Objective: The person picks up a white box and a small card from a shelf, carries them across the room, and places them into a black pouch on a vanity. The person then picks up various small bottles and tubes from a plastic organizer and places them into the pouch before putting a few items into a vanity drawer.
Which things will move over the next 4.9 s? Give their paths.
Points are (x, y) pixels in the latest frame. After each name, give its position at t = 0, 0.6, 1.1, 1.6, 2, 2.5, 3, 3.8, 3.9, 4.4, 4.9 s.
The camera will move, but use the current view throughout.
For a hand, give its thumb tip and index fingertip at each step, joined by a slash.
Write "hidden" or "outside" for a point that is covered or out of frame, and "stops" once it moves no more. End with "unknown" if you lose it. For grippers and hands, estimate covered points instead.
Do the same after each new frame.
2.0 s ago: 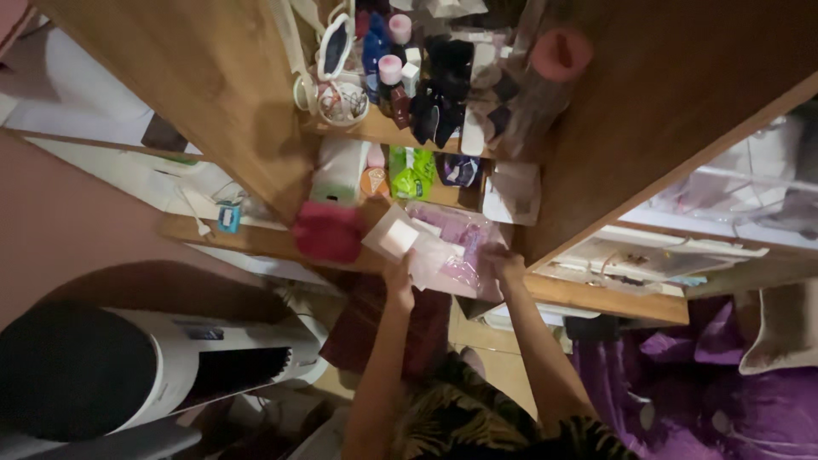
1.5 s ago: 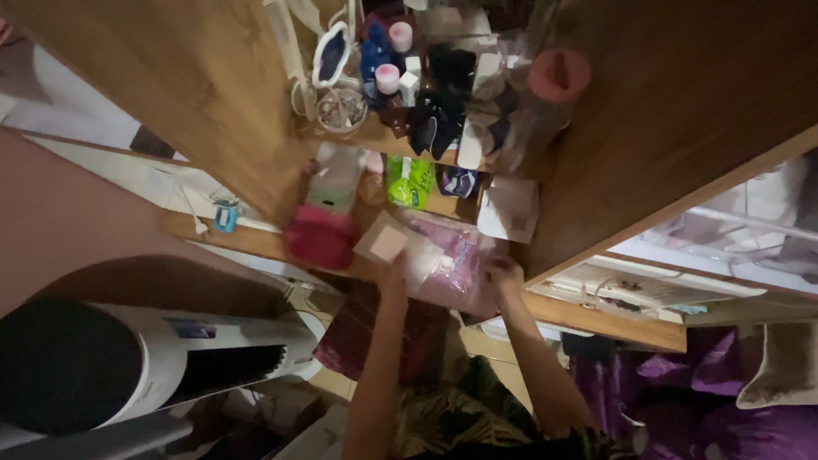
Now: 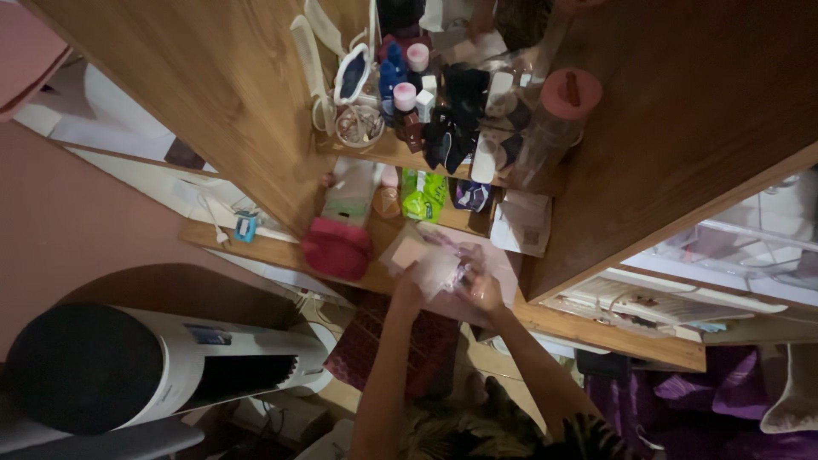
stack of white square cotton pads: (463, 268) (511, 272) (446, 266) (430, 277) (425, 278) (429, 279) (464, 270) (485, 281) (508, 285) (509, 289) (500, 289)
left hand: (412, 267)/(423, 263) (440, 267)/(421, 257) (449, 286)/(442, 257) (430, 297)/(427, 261) (426, 299)/(417, 256) (428, 295)/(417, 258) (401, 277)/(391, 266) (467, 291)/(455, 268) (482, 296)/(467, 269) (489, 301)/(481, 281) (481, 295)/(476, 294)
right hand: (473, 274)/(464, 264) (512, 287)/(526, 288) (449, 296)/(461, 280) (436, 302)/(437, 289) (432, 304)/(433, 289) (450, 293)/(450, 280) (475, 269)/(476, 259) (483, 291)/(493, 278) (503, 291)/(522, 280) (513, 295)/(518, 281) (506, 291)/(501, 284)

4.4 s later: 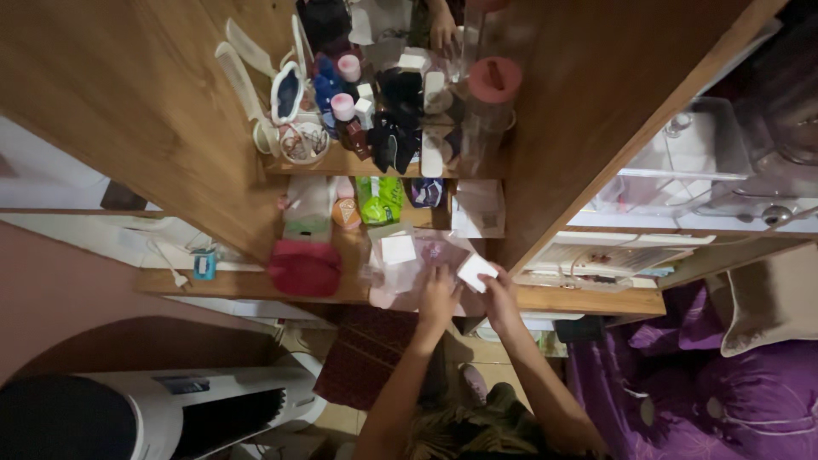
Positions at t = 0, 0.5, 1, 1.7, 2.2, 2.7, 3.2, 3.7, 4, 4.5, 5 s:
stack of white square cotton pads: (477, 272) (469, 274) (459, 269) (457, 266) (441, 264) (425, 265) (398, 268) (382, 279) stops
left hand: (460, 287)/(449, 269) (452, 284)/(447, 283) (452, 286)/(449, 286) (455, 284)/(453, 280) (425, 271)/(411, 256) (399, 254)/(384, 248) (397, 278)/(390, 271) (379, 289)/(375, 281) (374, 287)/(369, 292) (383, 293)/(376, 294) (384, 293)/(377, 291)
right hand: (481, 276)/(484, 263) (474, 275)/(469, 269) (458, 278)/(462, 271) (461, 267)/(455, 267) (450, 269)/(450, 262) (480, 266)/(483, 255) (395, 284)/(394, 264) (395, 286)/(394, 280) (397, 289)/(396, 283) (391, 295)/(391, 289) (392, 295)/(392, 289)

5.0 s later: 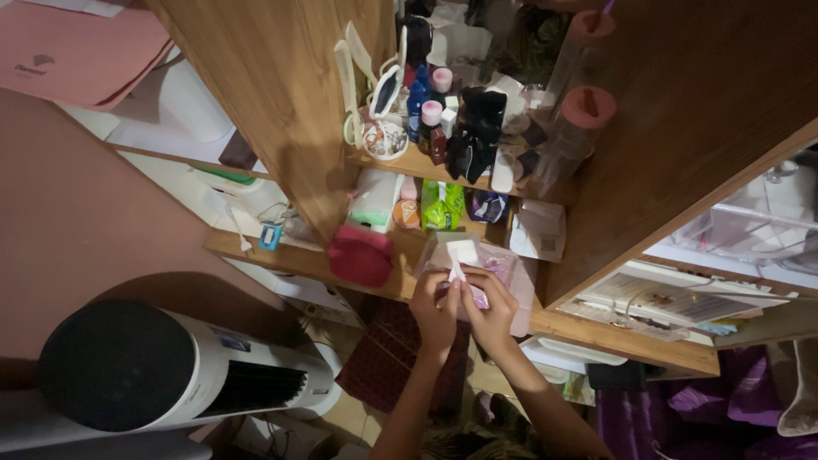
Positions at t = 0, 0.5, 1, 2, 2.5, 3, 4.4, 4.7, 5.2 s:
small translucent plastic bag: (460, 256) (460, 256) (469, 259) (460, 257) (555, 322) outside outside outside outside
stack of white square cotton pads: (456, 270) (471, 269) (514, 276) (491, 285) (578, 342) outside outside outside outside
left hand: (456, 280)/(450, 276) (460, 277)/(450, 259) (468, 290)/(462, 265) (483, 279)/(482, 267) (567, 330)/(566, 322) outside outside outside outside
right hand: (464, 283)/(465, 276) (475, 275)/(478, 269) (515, 281)/(515, 269) (493, 295)/(497, 273) (573, 348)/(577, 334) outside outside outside outside

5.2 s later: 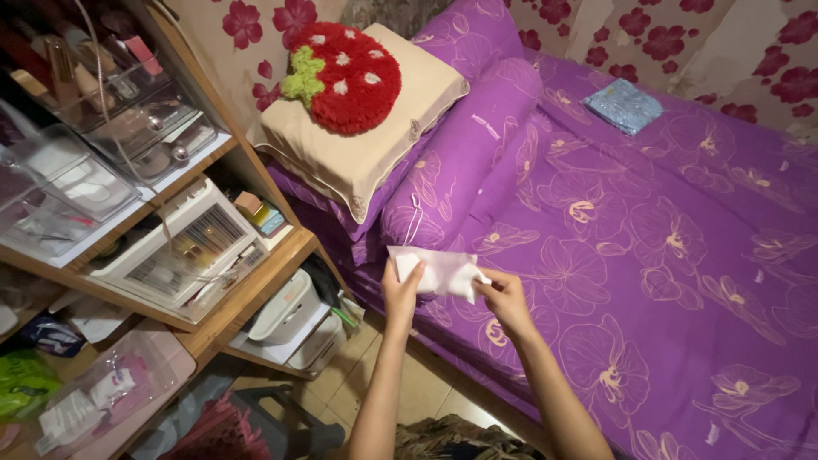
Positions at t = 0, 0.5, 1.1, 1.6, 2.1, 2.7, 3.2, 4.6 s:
small translucent plastic bag: (435, 271) (446, 279) (451, 270) (457, 258) (465, 265) (458, 276) stops
left hand: (421, 263)/(411, 253) (438, 273)/(420, 258) (437, 295)/(423, 261) (450, 275)/(443, 255) (462, 286)/(460, 274) (481, 309)/(478, 294) (436, 281)/(438, 264) (450, 274)/(440, 261)
right hand: (477, 286)/(469, 275) (468, 298)/(466, 282) (487, 278)/(479, 270) (479, 285)/(475, 273) (492, 276)/(490, 268) (481, 286)/(477, 284) (487, 282)/(478, 281) (481, 291)/(473, 283)

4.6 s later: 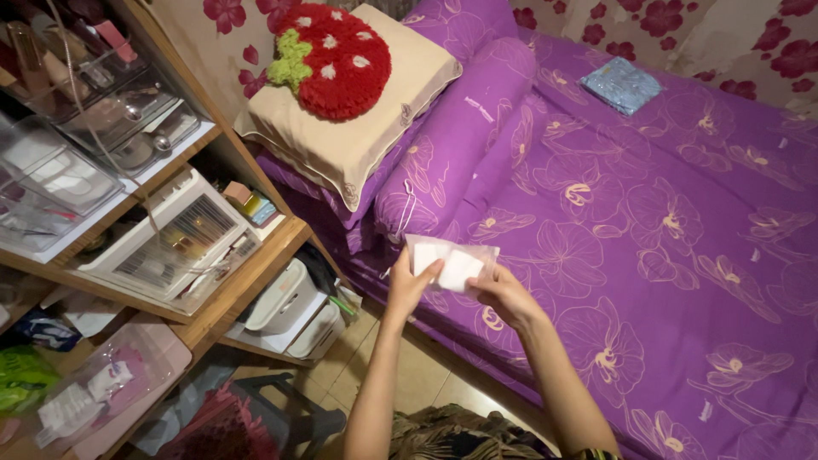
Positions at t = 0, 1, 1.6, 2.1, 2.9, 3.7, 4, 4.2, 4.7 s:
stack of white square cotton pads: (460, 271) (460, 276) (456, 278) (448, 275) (443, 274) (449, 266) (445, 270) (443, 271) (431, 267)
left hand: (439, 260)/(430, 247) (449, 274)/(429, 248) (445, 273)/(436, 253) (428, 261)/(423, 249) (432, 266)/(422, 250) (438, 297)/(415, 237) (437, 296)/(427, 250) (438, 298)/(429, 254) (422, 297)/(418, 246)
right hand: (470, 276)/(463, 269) (475, 277)/(471, 274) (469, 282)/(465, 272) (469, 279)/(461, 269) (463, 292)/(458, 275) (467, 290)/(459, 264) (468, 297)/(457, 270) (470, 300)/(455, 270) (468, 287)/(449, 274)

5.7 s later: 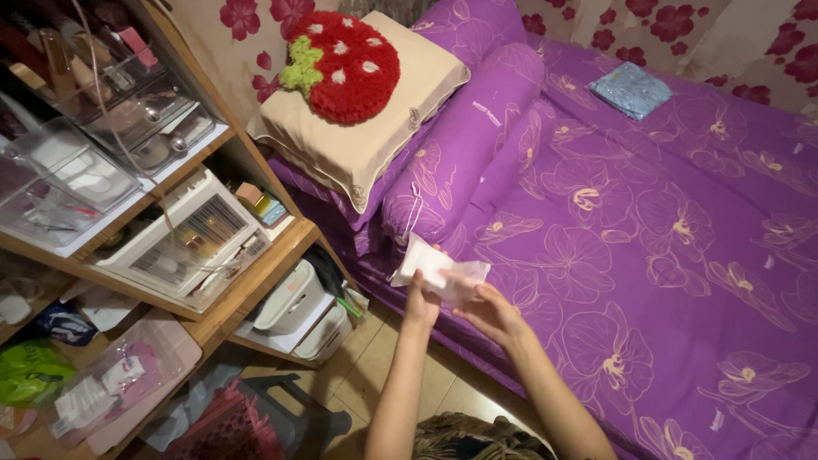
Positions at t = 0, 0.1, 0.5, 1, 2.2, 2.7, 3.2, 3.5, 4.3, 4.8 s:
small translucent plastic bag: (440, 272) (444, 271) (456, 268) (452, 263) (439, 271) (441, 265) (466, 262) stops
stack of white square cotton pads: (429, 266) (431, 267) (442, 267) (443, 248) (435, 252) (437, 246) (447, 261) stops
left hand: (419, 271)/(432, 247) (408, 268)/(429, 245) (423, 262)/(407, 231) (429, 257)/(426, 234) (410, 244)/(438, 232) (417, 243)/(447, 234) (449, 257)/(426, 227) (461, 265)/(446, 237) (460, 272)/(447, 245) (448, 278)/(437, 246)
right hand: (478, 288)/(460, 281) (484, 283)/(465, 276) (488, 298)/(456, 279) (444, 340)/(450, 284) (431, 338)/(433, 285) (431, 320)/(431, 272) (467, 277)/(464, 264) (465, 280)/(464, 263) (464, 281)/(469, 258) (466, 281)/(466, 277)

